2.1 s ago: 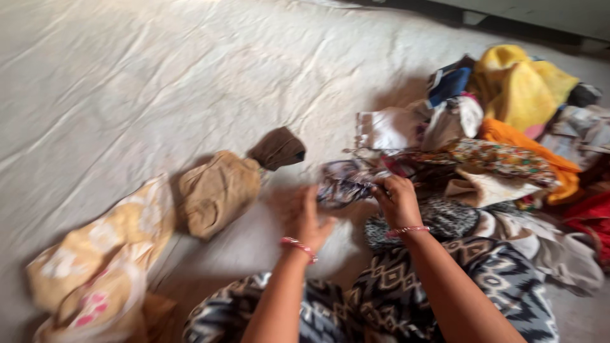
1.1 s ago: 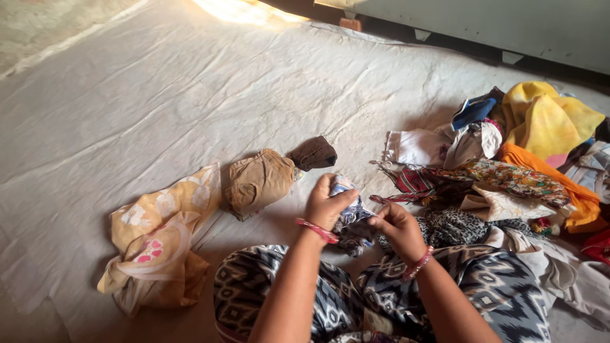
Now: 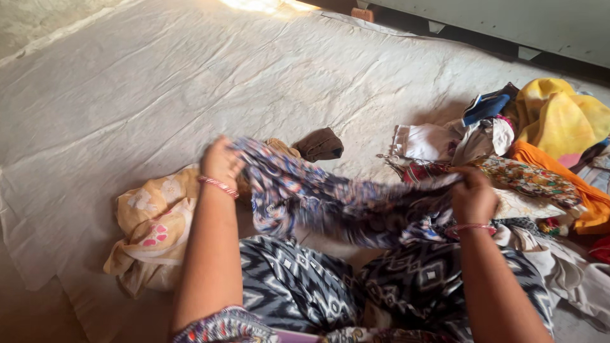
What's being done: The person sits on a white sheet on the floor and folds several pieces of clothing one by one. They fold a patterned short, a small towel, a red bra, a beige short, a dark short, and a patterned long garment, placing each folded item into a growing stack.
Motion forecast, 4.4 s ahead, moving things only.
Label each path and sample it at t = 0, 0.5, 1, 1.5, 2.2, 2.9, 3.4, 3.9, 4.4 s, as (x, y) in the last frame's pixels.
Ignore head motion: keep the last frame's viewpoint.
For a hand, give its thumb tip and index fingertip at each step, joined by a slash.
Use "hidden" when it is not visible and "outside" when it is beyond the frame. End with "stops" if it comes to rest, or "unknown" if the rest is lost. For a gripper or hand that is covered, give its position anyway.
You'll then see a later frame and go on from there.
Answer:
navy paisley patterned shorts: (345, 205) (321, 173) (324, 200) (352, 204) (353, 197) (349, 207) (346, 203) stops
left hand: (217, 134)/(219, 134) (174, 157)/(183, 154) (165, 216)/(164, 221) (341, 194)/(330, 183) (350, 219)/(351, 208) (308, 208)/(302, 201) (298, 210)/(292, 205) (295, 207)/(292, 208) (334, 207)/(332, 208)
right hand: (461, 185)/(455, 172) (450, 175)/(449, 164) (445, 211)/(444, 210) (388, 196)/(381, 181) (367, 218)/(362, 207) (372, 223)/(372, 215) (349, 238)/(359, 214) (334, 217)/(343, 229) (371, 214)/(372, 208)

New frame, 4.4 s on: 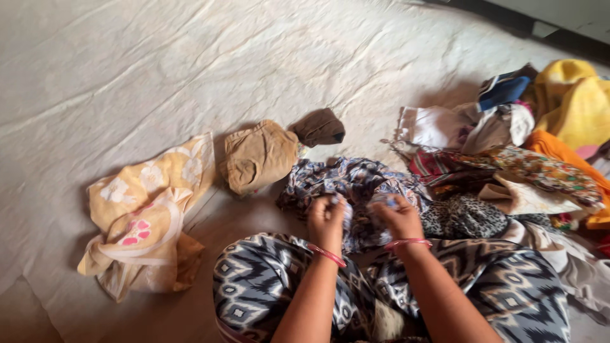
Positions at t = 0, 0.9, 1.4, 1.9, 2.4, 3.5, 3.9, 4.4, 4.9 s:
navy paisley patterned shorts: (356, 193) (355, 195) (342, 199) (338, 187) (372, 170) (365, 176) (360, 174) (359, 196) (362, 199)
left hand: (340, 199)/(337, 199) (375, 216)/(381, 200) (312, 155)/(308, 151) (296, 135)/(293, 135) (255, 127)/(254, 129) (307, 206)/(299, 204) (364, 193)/(361, 191) (332, 187)/(313, 173) (345, 192)/(329, 178)
right hand: (378, 206)/(380, 199) (389, 222)/(386, 180) (445, 198)/(446, 183) (395, 213)/(397, 202) (496, 148)/(501, 128) (451, 215)/(441, 200) (375, 192)/(377, 181) (385, 185)/(394, 162) (370, 177)/(376, 156)

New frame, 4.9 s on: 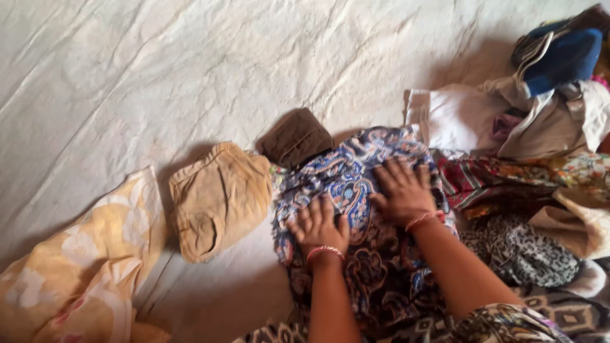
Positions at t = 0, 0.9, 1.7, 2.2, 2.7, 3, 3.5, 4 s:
navy paisley patterned shorts: (362, 221) (381, 213) (353, 199) (361, 207) (349, 204) (345, 205) (349, 204) (351, 204)
left hand: (340, 213)/(319, 195) (310, 184)/(299, 175) (307, 237)/(298, 229) (315, 212)/(299, 198) (342, 206)/(321, 180) stops
right hand: (369, 193)/(375, 162) (457, 153)/(452, 145) (434, 209)/(441, 196) (395, 193)/(408, 166) (379, 167)/(378, 149) (363, 148)/(364, 145) (376, 174)/(383, 145) (400, 148)/(385, 129)

